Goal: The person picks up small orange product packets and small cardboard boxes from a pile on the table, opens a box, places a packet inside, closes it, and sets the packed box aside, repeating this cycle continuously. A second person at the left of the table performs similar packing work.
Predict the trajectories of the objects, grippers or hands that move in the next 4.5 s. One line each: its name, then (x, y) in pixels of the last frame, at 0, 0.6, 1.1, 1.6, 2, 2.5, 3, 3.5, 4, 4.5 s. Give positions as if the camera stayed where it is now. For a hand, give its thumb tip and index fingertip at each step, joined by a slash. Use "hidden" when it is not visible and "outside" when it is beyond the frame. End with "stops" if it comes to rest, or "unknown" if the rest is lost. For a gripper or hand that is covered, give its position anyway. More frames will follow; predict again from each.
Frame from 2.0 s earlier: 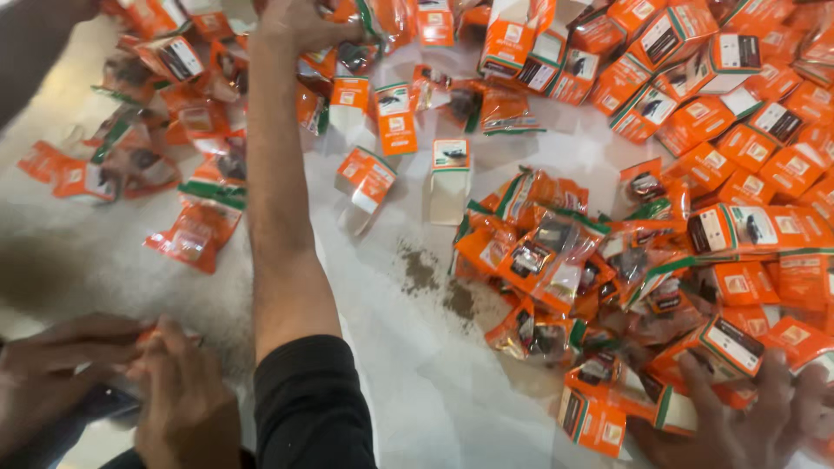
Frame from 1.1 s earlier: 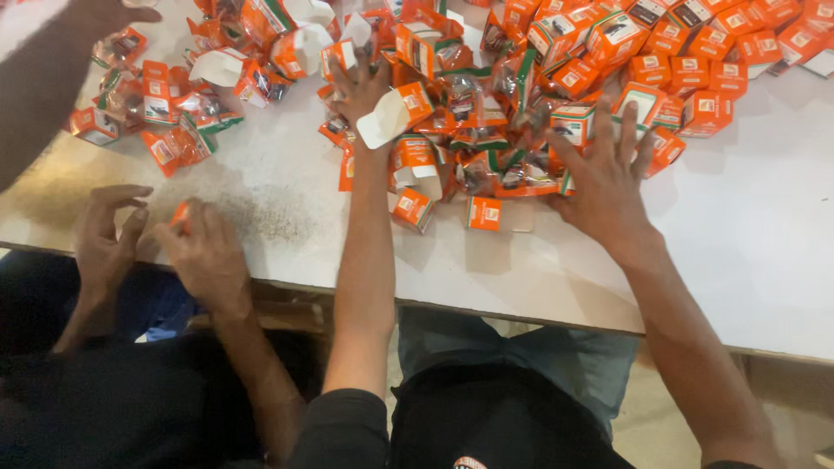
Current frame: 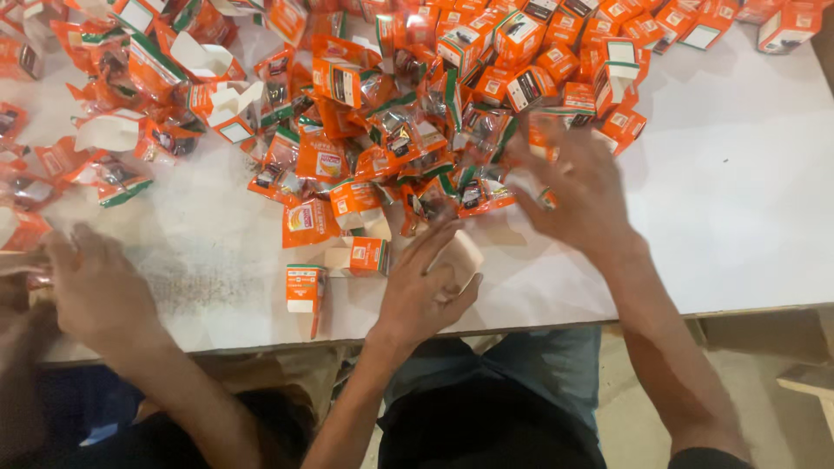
small orange cardboard box: (455, 261) (481, 268) (490, 267) (488, 271) (482, 256) (485, 260) (479, 260) (482, 262) (486, 260) (481, 267)
orange and clear plastic packet: (485, 193) (533, 274) (499, 279) (490, 275) (482, 260) hidden hidden hidden hidden hidden
left hand: (472, 279)/(443, 292) (502, 302)/(479, 235) (497, 308)/(483, 234) (498, 300)/(483, 237) (489, 283)/(480, 222) (463, 255)/(445, 228) (471, 271)/(460, 242) (478, 293)/(481, 249) (481, 290)/(482, 277) (479, 293)/(482, 272)
right hand: (512, 189)/(514, 150) (541, 281)/(561, 261) (545, 313)/(501, 275) (498, 288)/(496, 263) (475, 294)/(482, 249) (478, 289)/(490, 241) (479, 289)/(497, 249) (485, 292)/(483, 254) (494, 293)/(492, 268) (501, 293)/(498, 269)

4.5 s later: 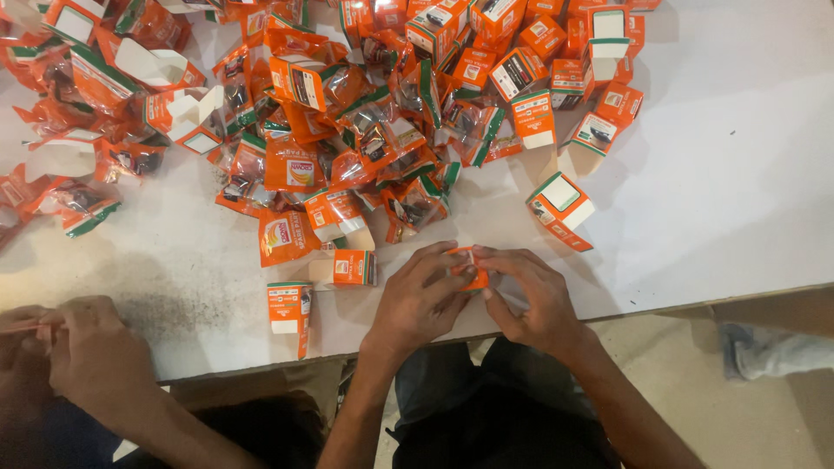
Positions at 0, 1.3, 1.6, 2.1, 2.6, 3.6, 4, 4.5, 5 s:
small orange cardboard box: (469, 268) (633, 232) (673, 156) stops
small orange cardboard box: (560, 208) (551, 187) (436, 296) (462, 278) (475, 273) (489, 270) (484, 271) (474, 272) (478, 275)
orange and clear plastic packet: (416, 205) (416, 205) (409, 208) (551, 260) (495, 275) (484, 276) (482, 273) hidden hidden
left hand: (469, 294)/(470, 273) (564, 224)/(563, 215) (469, 303)/(452, 297) (492, 299)/(468, 264) (487, 299)/(470, 234) (488, 300)/(480, 243) (496, 307)/(456, 242) (473, 301)/(467, 270) (465, 309)/(467, 291)
right hand: (493, 293)/(487, 270) (627, 251)/(644, 227) (452, 243)/(430, 205) (567, 283)/(577, 236) (511, 297)/(507, 265) (482, 284)/(489, 269) (480, 317)/(487, 270) (488, 302)/(479, 270) (496, 306)/(489, 276)

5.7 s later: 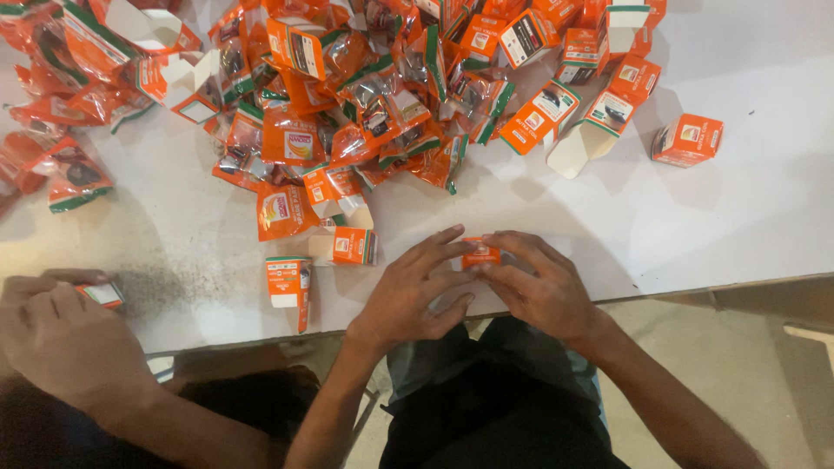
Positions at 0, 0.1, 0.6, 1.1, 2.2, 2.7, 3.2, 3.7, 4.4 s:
small orange cardboard box: (480, 253) (528, 225) (577, 193) (632, 157) stops
small orange cardboard box: (612, 107) (612, 107) (602, 121) (417, 275) (488, 259) (480, 254) (486, 252) (488, 263) (492, 265)
orange and clear plastic packet: (439, 162) (439, 162) (439, 162) (431, 160) (488, 256) (488, 250) hidden hidden hidden
left hand: (463, 289)/(473, 272) (459, 286)/(468, 260) (464, 284)/(462, 251) (447, 302)/(398, 238) (495, 289)/(491, 230) (491, 275)/(468, 232) (480, 281)/(478, 249) (476, 285)/(479, 267) (489, 306)/(486, 276)
right hand: (492, 275)/(489, 264) (530, 248)/(531, 235) (622, 119)/(619, 97) (435, 191)/(439, 129) (496, 279)/(507, 259) (492, 273)/(492, 245) (496, 286)/(487, 251) (503, 289)/(502, 264) (504, 286)/(501, 275)

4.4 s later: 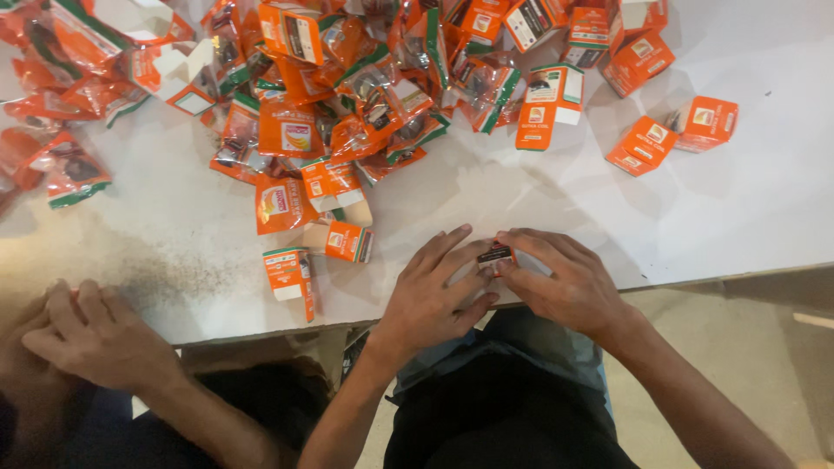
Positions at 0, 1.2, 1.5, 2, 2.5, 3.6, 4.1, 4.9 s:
small orange cardboard box: (495, 258) (621, 157) stops
small orange cardboard box: (345, 241) (494, 252) (489, 260) (492, 259) (498, 253) (489, 254) (496, 272) (496, 274)
orange and clear plastic packet: hidden (554, 246) (498, 276) (495, 271) (497, 265) hidden hidden hidden
left hand: (492, 299)/(489, 269) (517, 277)/(478, 209) (493, 300)/(473, 221) (499, 292)/(489, 219) (503, 289)/(495, 223) (484, 282)/(482, 242) (491, 296)/(496, 267) (504, 317)/(487, 294)
right hand: (507, 278)/(504, 267) (593, 240)/(598, 210) (511, 322)/(513, 255) (522, 284)/(514, 255) (509, 284)/(504, 248) (500, 290)/(495, 254) (507, 310)/(521, 279) (514, 308)/(516, 296)

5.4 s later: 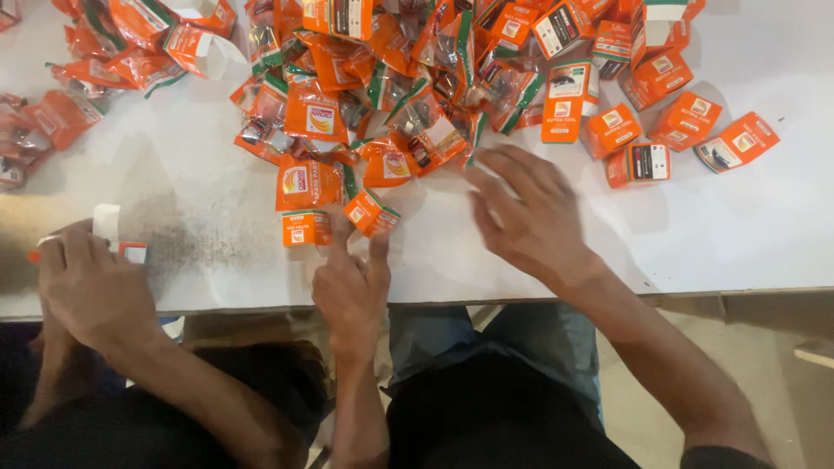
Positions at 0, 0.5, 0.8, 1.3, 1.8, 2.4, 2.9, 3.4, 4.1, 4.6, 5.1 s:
small orange cardboard box: (370, 214) (398, 217) (485, 241) (498, 261) (509, 258) (499, 246) (497, 241) (498, 246) (498, 248) (499, 246) (497, 260)
orange and clear plastic packet: hidden (480, 127) (537, 219) (507, 258) (506, 257) (502, 242) (496, 245) hidden hidden hidden hidden
left hand: (383, 231)/(341, 213) (424, 235)/(410, 231) (494, 268)/(466, 198) (502, 289)/(501, 207) (512, 282)/(511, 216) (505, 275)/(479, 214) (496, 268)/(487, 235) (503, 267)/(488, 260) (491, 271)/(494, 252) (499, 272)/(497, 257) (492, 287)/(495, 269)
right hand: (480, 193)/(475, 167) (479, 161)/(462, 135) (555, 234)/(571, 210) (523, 293)/(520, 249) (517, 265)/(528, 254) (487, 288)/(513, 237) (508, 282)/(510, 237) (510, 272)/(512, 258) (510, 269)/(509, 252) (511, 271)/(508, 253) (518, 278)/(509, 265)

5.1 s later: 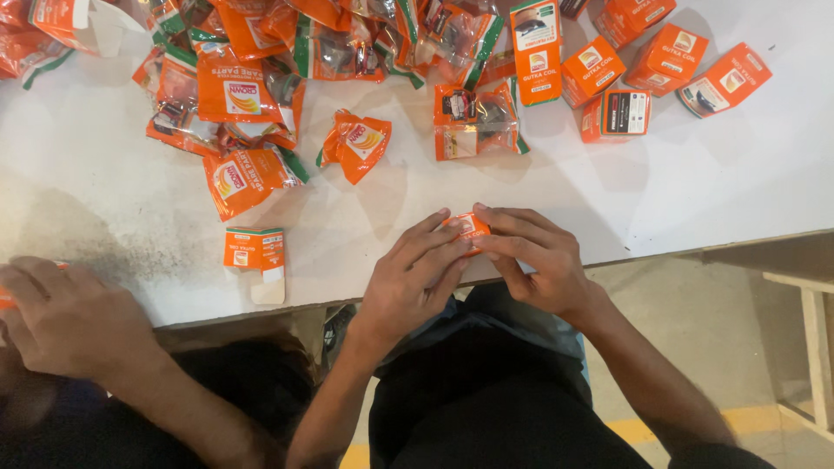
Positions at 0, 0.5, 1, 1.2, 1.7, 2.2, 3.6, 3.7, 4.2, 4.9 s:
small orange cardboard box: (467, 232) (467, 236) (468, 237) (471, 238) (473, 230) (604, 135) stops
orange and clear plastic packet: (356, 143) (356, 143) (356, 143) (356, 143) (356, 143) (370, 146) (518, 233) (518, 230) (524, 229) (507, 237)
small orange cardboard box: (537, 52) (537, 52) (537, 52) (537, 52) (537, 52) (537, 52) (475, 221) (478, 220) (484, 229) (498, 237)
left hand: (465, 260)/(466, 242) (468, 270)/(462, 257) (469, 266)/(461, 262) (474, 279)/(462, 267) (469, 256)/(468, 248) (373, 169)/(377, 131) (482, 256)/(466, 174) (498, 240)/(468, 168) (502, 251)/(493, 180) (508, 260)/(515, 196)
right hand: (492, 246)/(480, 235) (494, 247)/(484, 241) (497, 250)/(488, 244) (502, 254)/(485, 246) (491, 250)/(488, 246) (561, 194)/(581, 149) (538, 226)/(550, 179) (536, 214)/(539, 191) (533, 233)/(593, 215) (557, 252)/(530, 221)

